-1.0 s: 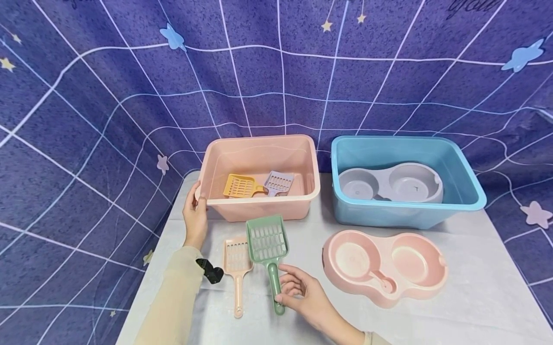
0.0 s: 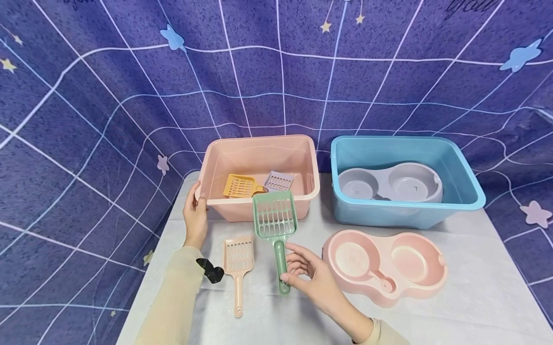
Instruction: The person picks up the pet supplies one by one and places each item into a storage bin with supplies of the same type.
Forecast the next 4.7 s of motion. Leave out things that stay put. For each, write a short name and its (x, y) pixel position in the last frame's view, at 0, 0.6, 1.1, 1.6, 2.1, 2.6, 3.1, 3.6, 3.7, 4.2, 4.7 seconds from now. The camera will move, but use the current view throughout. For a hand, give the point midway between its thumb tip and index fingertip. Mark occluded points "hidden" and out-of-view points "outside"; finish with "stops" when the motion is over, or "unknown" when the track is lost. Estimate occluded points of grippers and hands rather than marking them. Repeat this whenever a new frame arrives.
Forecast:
green litter scoop: (276, 228) (278, 213) (278, 204) (280, 196) (277, 189) (279, 182) (281, 173) (283, 163) (283, 161) (286, 157) (287, 154)
right hand: (277, 260) (277, 244) (276, 232) (277, 223) (275, 215) (276, 208) (277, 197) (280, 186) (280, 185) (281, 176) (283, 171)

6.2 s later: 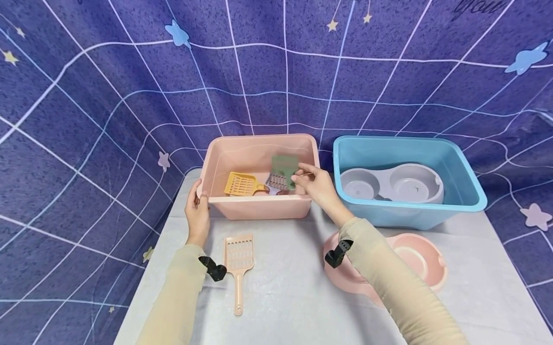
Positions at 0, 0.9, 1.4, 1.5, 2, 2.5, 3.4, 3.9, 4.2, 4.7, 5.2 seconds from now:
green litter scoop: (286, 171) (279, 180) stops
right hand: (289, 171) (295, 174) (286, 196) (284, 200) (271, 217) (265, 228) (254, 248) (251, 261) (248, 267) (244, 277) (241, 282)

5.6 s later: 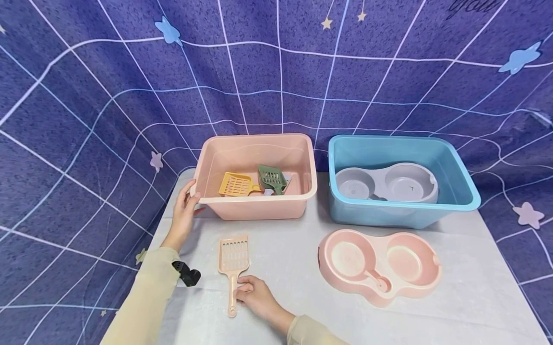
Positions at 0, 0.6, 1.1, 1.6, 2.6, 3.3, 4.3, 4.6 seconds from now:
pale pink litter scoop: (233, 266) (234, 266) (236, 262) (236, 261) (236, 253) (236, 232) (235, 205) (236, 200)
right hand: (229, 288) (230, 288) (233, 283) (235, 282) (237, 279) (237, 259) (235, 232) (235, 225)

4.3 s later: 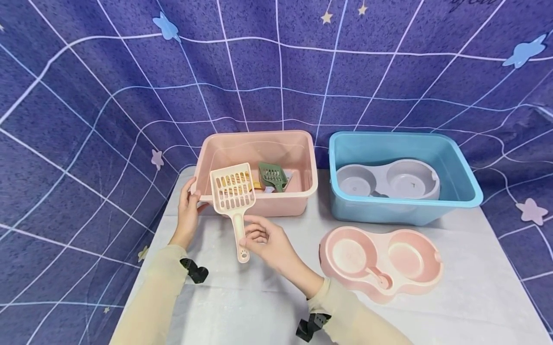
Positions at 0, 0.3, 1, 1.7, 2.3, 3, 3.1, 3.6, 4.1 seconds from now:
pale pink litter scoop: (235, 203) (236, 198) (234, 182) (236, 165) (235, 164) (233, 164) (231, 166) (230, 192) (230, 192)
right hand: (236, 229) (236, 222) (233, 204) (234, 185) (236, 179) (232, 178) (232, 179) (237, 179) (247, 186)

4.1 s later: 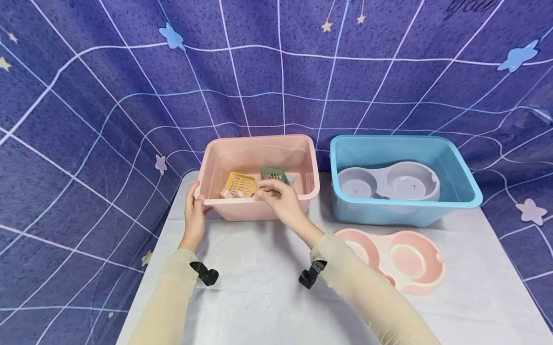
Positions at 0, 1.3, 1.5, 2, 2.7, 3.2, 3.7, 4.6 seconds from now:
right hand: (251, 189) (300, 211) (311, 212) (337, 214) (367, 213) (387, 212) (417, 209) (476, 206)

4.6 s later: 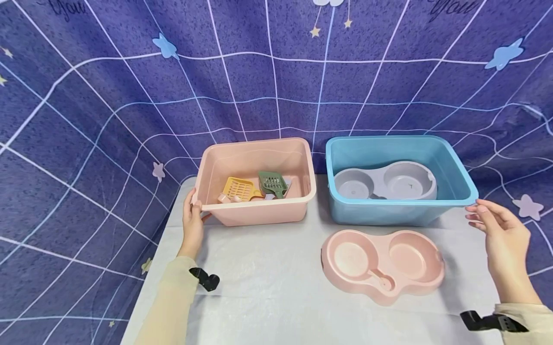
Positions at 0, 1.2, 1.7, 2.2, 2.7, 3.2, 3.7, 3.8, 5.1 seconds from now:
left hand: (190, 195) (189, 195) (189, 195) (190, 194) (189, 195) (190, 197) (188, 205) (187, 206) (225, 225)
right hand: (470, 203) (480, 189) (468, 185) (461, 184) unknown

